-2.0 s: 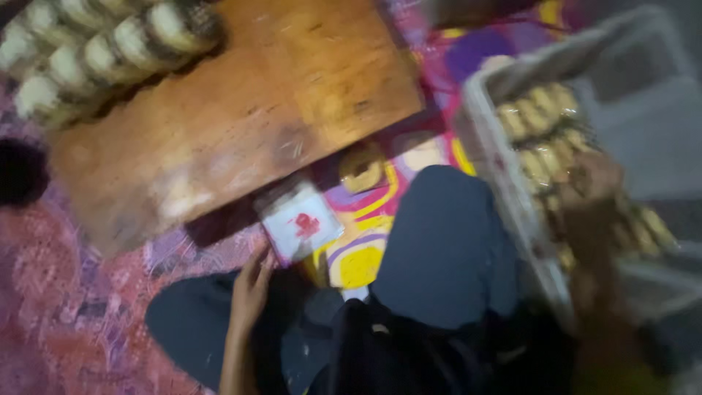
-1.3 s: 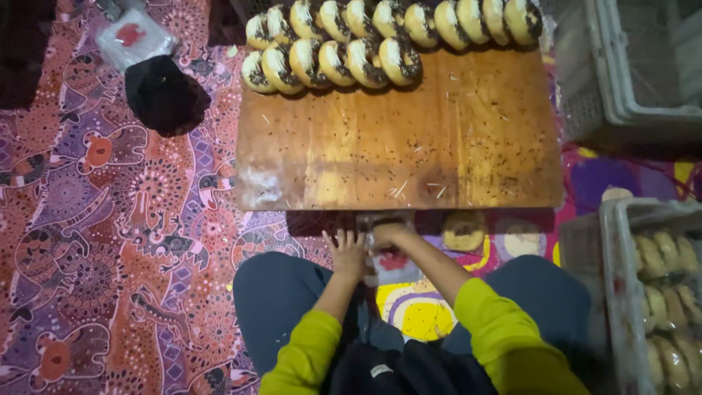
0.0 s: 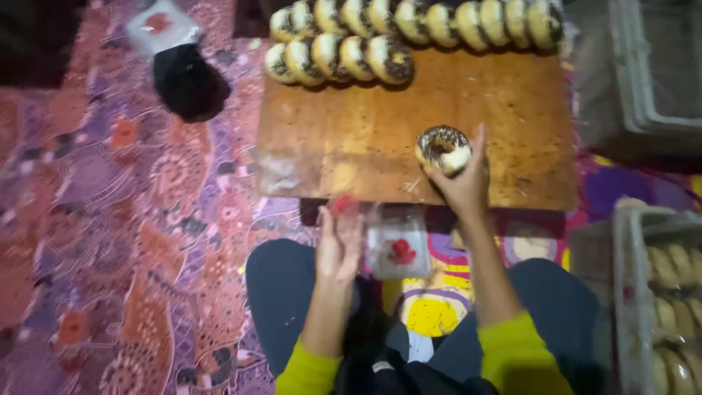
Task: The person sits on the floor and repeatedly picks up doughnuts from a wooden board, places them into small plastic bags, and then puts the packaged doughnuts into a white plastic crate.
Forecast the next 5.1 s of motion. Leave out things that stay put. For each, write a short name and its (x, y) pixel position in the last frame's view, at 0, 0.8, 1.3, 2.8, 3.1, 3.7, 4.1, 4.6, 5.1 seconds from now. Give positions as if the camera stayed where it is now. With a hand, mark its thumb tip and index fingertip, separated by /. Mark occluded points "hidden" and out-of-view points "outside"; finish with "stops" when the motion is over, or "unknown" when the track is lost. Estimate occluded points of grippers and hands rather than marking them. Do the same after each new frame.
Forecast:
chocolate and cheese doughnut: (443, 150) (433, 258) (415, 247) (386, 355) (280, 277) (405, 258) (477, 231) stops
clear plastic bag with red logo: (347, 217) (403, 254) (413, 254) (389, 360) (279, 277) (405, 260) (477, 231) stops
clear plastic bag with red logo: hidden hidden hidden (390, 241) (390, 241) (390, 241) (390, 252) (387, 249) (280, 261)
left hand: (319, 215)/(338, 204) (391, 250)/(395, 236) (409, 245)/(421, 235) (342, 307)/(374, 287) (261, 303)/(264, 298) (367, 301)/(359, 276) (377, 266)/(363, 224) (368, 252)/(338, 230) (262, 244)/(275, 235)
right hand: (422, 180)/(486, 130) (426, 297)/(496, 225) (425, 283)/(491, 232) (393, 318)/(385, 307) (320, 260)/(312, 259) (421, 258)/(423, 242) (397, 236)/(397, 231) (381, 262)/(378, 253) (366, 77)/(420, 51)

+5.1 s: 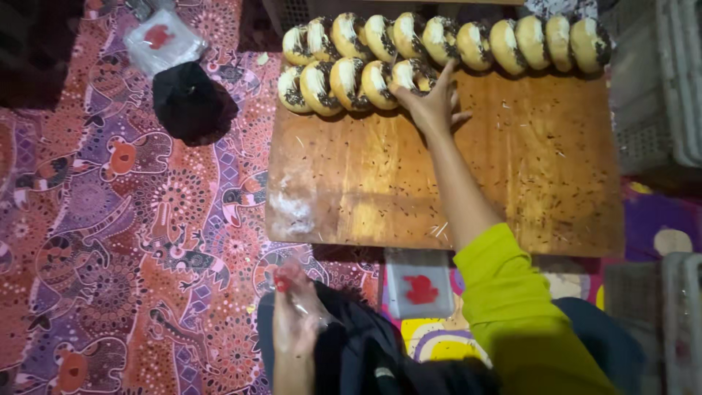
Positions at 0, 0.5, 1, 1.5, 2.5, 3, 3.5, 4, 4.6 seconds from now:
chocolate and cheese doughnut: (412, 81) (466, 190) (465, 298) (503, 334) outside outside (401, 389) (318, 325) (529, 258)
clear plastic bag with red logo: (296, 296) (318, 288) (402, 282) (464, 312) outside outside outside (317, 323) (530, 258)
left hand: (277, 279)/(291, 269) (298, 280)/(311, 272) (378, 266)/(399, 252) (455, 310)/(461, 300) (481, 372)/(490, 363) outside (353, 374)/(365, 363) (292, 357)/(295, 359) (398, 286)/(390, 260)
right hand: (394, 90)/(456, 61) (459, 224)/(522, 180) (466, 338)/(565, 284) (501, 381)/(624, 327) outside/(535, 392) outside/(538, 341) (419, 343)/(401, 340) (347, 318)/(350, 319) (505, 251)/(519, 243)

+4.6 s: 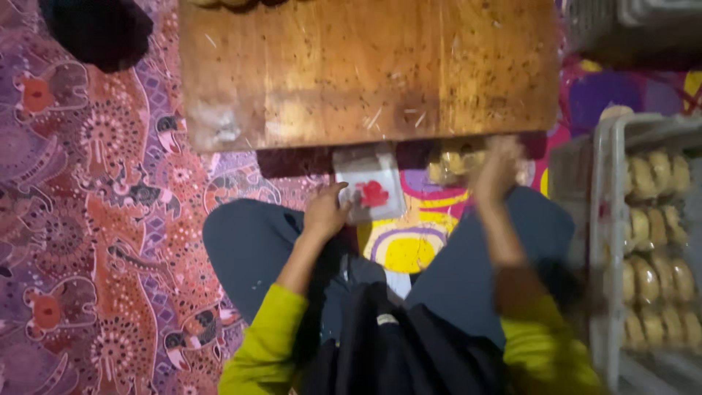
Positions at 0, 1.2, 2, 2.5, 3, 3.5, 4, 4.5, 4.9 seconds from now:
chocolate and cheese doughnut: outside outside (385, 106) (429, 191) (456, 223) (420, 213) (435, 291) (419, 364) (438, 346)
clear plastic bag with red logo: (370, 189) (168, 209) (299, 175) (369, 183) (403, 209) (432, 218) (437, 284) (432, 365) (440, 352)
left hand: (353, 204)/(345, 179) (135, 224)/(153, 204) (272, 174)/(294, 160) (337, 178)/(359, 160) (366, 214)/(377, 190) (420, 211)/(422, 194) (387, 238)/(407, 234) (419, 312)/(434, 296) (434, 338)/(460, 308)
right hand: (457, 159)/(469, 148) (314, 60)/(341, 10) (372, 140)/(433, 74) (417, 223)/(510, 160) (438, 255)/(537, 188) (445, 257)/(521, 204) (473, 238)/(468, 219) (503, 303)/(506, 298) (462, 327)/(449, 296)

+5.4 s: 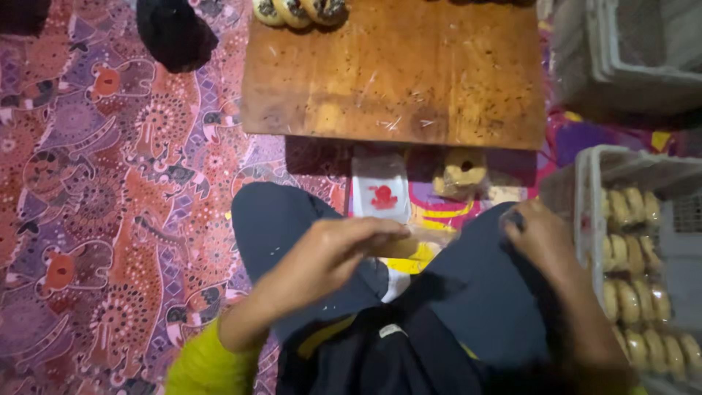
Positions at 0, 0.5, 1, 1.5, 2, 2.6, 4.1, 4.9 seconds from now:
chocolate and cheese doughnut: (465, 168) (465, 168) (465, 168) (465, 168) (516, 195) (598, 239) hidden hidden
chocolate and cheese doughnut: (395, 246) (364, 234) (256, 189) (263, 226) (441, 176) (576, 262) hidden hidden
clear plastic bag with red logo: (465, 168) (465, 168) (465, 168) (465, 168) (516, 195) (598, 239) hidden hidden
clear plastic bag with red logo: (404, 244) (364, 237) (256, 189) (264, 225) (441, 176) (576, 262) hidden hidden
left hand: (371, 248)/(405, 226) (318, 200)/(356, 180) (234, 218)/(234, 216) (244, 249)/(244, 243) (407, 188)/(406, 178) (429, 207)/(420, 183) (353, 234)/(352, 209) (351, 207)/(338, 179)
right hand: (497, 227)/(514, 194) (370, 233)/(363, 201) (290, 195)/(289, 197) (333, 244)/(325, 234) (453, 175)/(454, 164) (582, 272)/(618, 245) (657, 287)/(700, 276) (459, 190)/(460, 176)

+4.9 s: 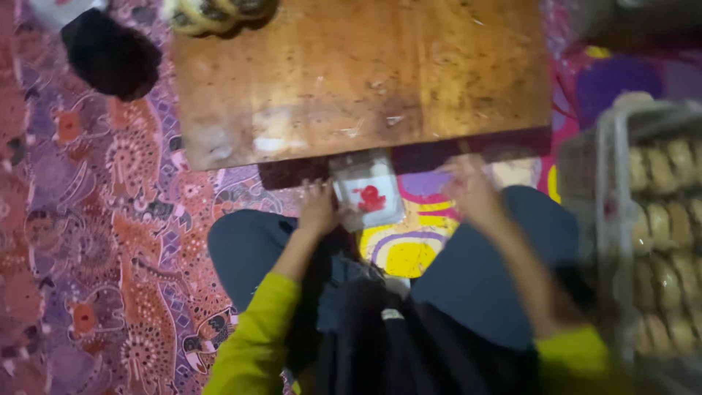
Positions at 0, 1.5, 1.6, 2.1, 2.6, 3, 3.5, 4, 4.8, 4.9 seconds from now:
chocolate and cheese doughnut: hidden outside outside (471, 83) (419, 204) (424, 210) (416, 226) (380, 193) (406, 310) (406, 315)
clear plastic bag with red logo: (367, 194) (299, 239) (297, 243) (295, 191) (344, 172) (355, 192) (373, 200) (386, 197) (406, 307) (406, 310)
left hand: (350, 210)/(331, 180) (286, 225)/(294, 214) (285, 231)/(295, 220) (283, 183)/(300, 171) (327, 166)/(350, 149) (354, 211)/(339, 179) (368, 224)/(369, 192) (375, 207)/(383, 199) (378, 296)/(397, 289) (368, 311)/(389, 301)
right hand: (463, 185)/(462, 169) outside outside (478, 123)/(533, 65) (402, 228)/(500, 179) (405, 249)/(516, 217) (400, 267)/(478, 211) (390, 250)/(463, 195) (407, 291)/(405, 280) (432, 276)/(436, 268)

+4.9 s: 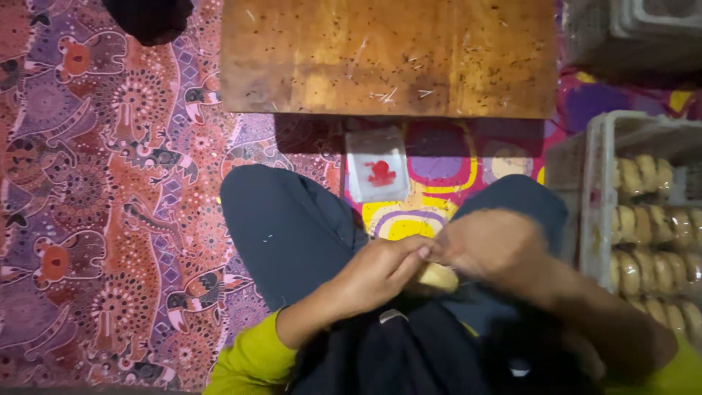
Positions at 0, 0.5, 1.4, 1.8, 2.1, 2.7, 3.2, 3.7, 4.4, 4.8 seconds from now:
chocolate and cheese doughnut: (435, 276) (397, 269) (288, 223) (462, 187) (455, 174) (455, 174) (455, 174) hidden hidden hidden
chocolate and cheese doughnut: outside outside outside outside outside outside (356, 41) (387, 88) (453, 187) (492, 212)
clear plastic bag with red logo: (435, 273) (398, 273) (288, 223) (462, 187) (455, 174) (455, 174) (455, 174) hidden hidden hidden
clear plastic bag with red logo: (377, 168) (377, 168) (377, 168) (377, 168) (384, 182) (255, 177) (235, 198) (305, 137) (395, 153) (411, 178)
left hand: (415, 254)/(432, 250) (355, 220)/(394, 222) (269, 241)/(268, 233) (369, 203)/(357, 167) (367, 205)/(358, 165) (249, 175)/(262, 165) (227, 198)/(237, 187) (285, 136)/(303, 124) (391, 158)/(384, 128) (396, 164)/(409, 148)
right hand: (465, 241)/(471, 233) (400, 278)/(387, 243) (310, 215)/(314, 203) (427, 166)/(434, 153) (367, 177)/(372, 170) (333, 102)/(333, 87) (363, 70)/(379, 3) (388, 125)/(451, 40) (447, 220)/(546, 143) (489, 245)/(595, 159)

